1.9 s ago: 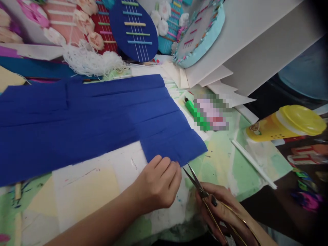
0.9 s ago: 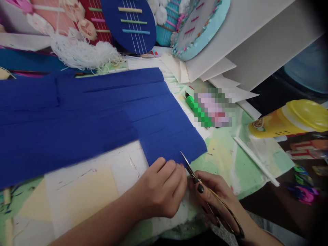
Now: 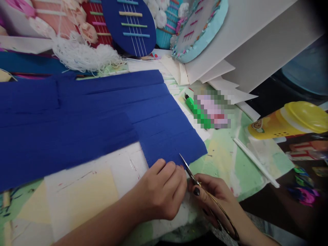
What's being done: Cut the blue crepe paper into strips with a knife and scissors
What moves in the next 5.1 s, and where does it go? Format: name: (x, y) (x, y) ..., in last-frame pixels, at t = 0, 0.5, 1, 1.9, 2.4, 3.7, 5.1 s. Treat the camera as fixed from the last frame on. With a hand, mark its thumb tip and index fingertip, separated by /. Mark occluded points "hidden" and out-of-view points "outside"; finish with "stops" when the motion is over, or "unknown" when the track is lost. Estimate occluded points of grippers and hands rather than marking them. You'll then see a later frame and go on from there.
gold-handled scissors: (197, 185) (198, 186) (197, 186) (195, 176) (192, 174) (192, 174) (190, 166)
right hand: (191, 187)/(196, 197) (188, 191)/(197, 199) (188, 191)/(192, 199) (189, 176)/(194, 192) (183, 177)/(189, 186) (182, 178)/(191, 188) (183, 165)/(187, 180)

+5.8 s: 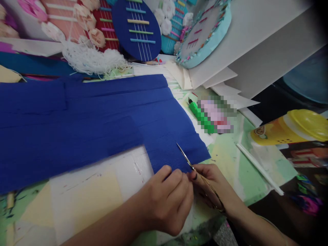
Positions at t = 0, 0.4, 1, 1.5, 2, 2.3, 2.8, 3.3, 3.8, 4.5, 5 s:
gold-handled scissors: (196, 172) (196, 172) (193, 165) (190, 163) (190, 162) (189, 162) (189, 161) (188, 158) (187, 157) (187, 157) (209, 176)
large blue crepe paper sheet: (98, 125) (98, 125) (95, 125) (94, 125) (94, 124) (94, 125) (94, 125) (93, 124) (93, 125) (92, 124) (78, 127)
left hand: (189, 197)/(192, 186) (189, 196)/(191, 186) (188, 198)/(192, 186) (188, 198)/(193, 186) (188, 197)/(193, 186) (189, 197)/(193, 186) (189, 197)/(193, 185) (190, 197)/(193, 185) (191, 197)/(193, 186) (189, 196)/(193, 185) (166, 133)/(170, 133)
right hand: (184, 173)/(193, 186) (184, 171)/(195, 185) (182, 164)/(195, 179) (184, 159)/(191, 176) (182, 161)/(192, 176) (180, 162)/(191, 176) (180, 161)/(192, 176) (178, 156)/(193, 170) (177, 156)/(191, 169) (176, 157)/(191, 170) (197, 179)/(192, 160)

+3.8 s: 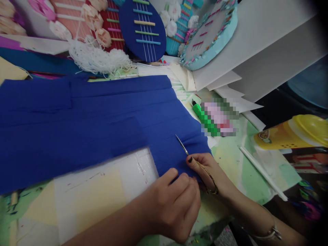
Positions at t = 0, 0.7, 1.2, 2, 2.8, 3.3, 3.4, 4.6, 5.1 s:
gold-handled scissors: (192, 159) (192, 159) (210, 177) (203, 179) (225, 163) (221, 165) stops
large blue crepe paper sheet: (102, 124) (102, 124) (92, 126) (92, 116) (106, 120) (101, 111) (98, 109) (83, 116) (83, 116)
pale yellow rectangular card: (97, 195) (97, 195) (97, 195) (97, 195) (97, 195) (97, 195) (97, 195) (158, 202) (182, 141)
left hand: (196, 200)/(198, 189) (195, 199)/(198, 188) (173, 134)/(176, 135) (158, 111)/(159, 108) (110, 89)/(102, 83) (90, 70)/(87, 63) (89, 72)/(86, 64) (159, 233)/(164, 208) (183, 168)/(182, 161)
right hand: (182, 158)/(196, 172) (181, 158)/(195, 173) (201, 181)/(195, 162) (199, 187)/(197, 159) (238, 167)/(223, 159) (239, 169)/(220, 160) (238, 169)/(220, 160) (188, 183)/(174, 161) (186, 135)/(187, 132)

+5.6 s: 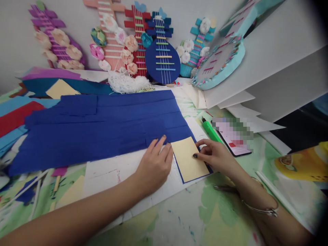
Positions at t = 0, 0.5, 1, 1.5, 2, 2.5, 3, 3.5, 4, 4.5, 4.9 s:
left hand: (168, 158)/(173, 149) (164, 154)/(170, 146) (170, 156)/(176, 153) (169, 157)/(176, 154) (169, 156)/(176, 153) (171, 158)/(176, 154) (171, 157)/(176, 153) (183, 178)/(184, 165) (187, 184)/(184, 164) (187, 183)/(184, 161) (186, 183)/(183, 159)
right hand: (194, 154)/(195, 150) (196, 154)/(197, 153) (196, 153)/(198, 154) (196, 154)/(198, 154) (195, 153)/(198, 154) (196, 154)/(197, 153) (196, 154)/(191, 145) (196, 153)/(190, 144) (196, 153)/(190, 143) (215, 137)/(209, 130) (217, 139)/(207, 129)

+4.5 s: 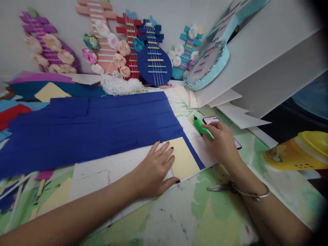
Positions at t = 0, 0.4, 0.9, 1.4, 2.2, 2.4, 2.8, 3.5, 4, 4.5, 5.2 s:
green utility knife: (204, 130) (201, 129) (237, 110) (242, 126) (242, 132) (231, 135) (219, 148) (220, 153) stops
left hand: (179, 179)/(177, 158) (179, 180)/(176, 156) (180, 178)/(185, 152) (178, 177)/(187, 152) (178, 179)/(187, 151) (179, 179)/(188, 149) (181, 177)/(189, 147) (181, 178)/(188, 148) (181, 177)/(188, 149) (188, 181)/(187, 149) (189, 180)/(187, 148)
right hand: (206, 133)/(200, 127) (208, 135)/(199, 127) (239, 122)/(222, 109) (217, 125)/(218, 133) (207, 128)/(216, 126) (202, 132)/(202, 126) (192, 139)/(191, 133) (194, 142)/(192, 136) stops

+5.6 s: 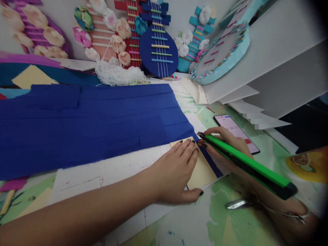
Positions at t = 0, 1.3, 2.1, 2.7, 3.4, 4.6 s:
green utility knife: (246, 163) (243, 160) (242, 159) (244, 156) (238, 155) (237, 158)
left hand: (203, 194)/(199, 151) (198, 205)/(197, 151) (202, 197)/(199, 152) (198, 181)/(199, 155) stops

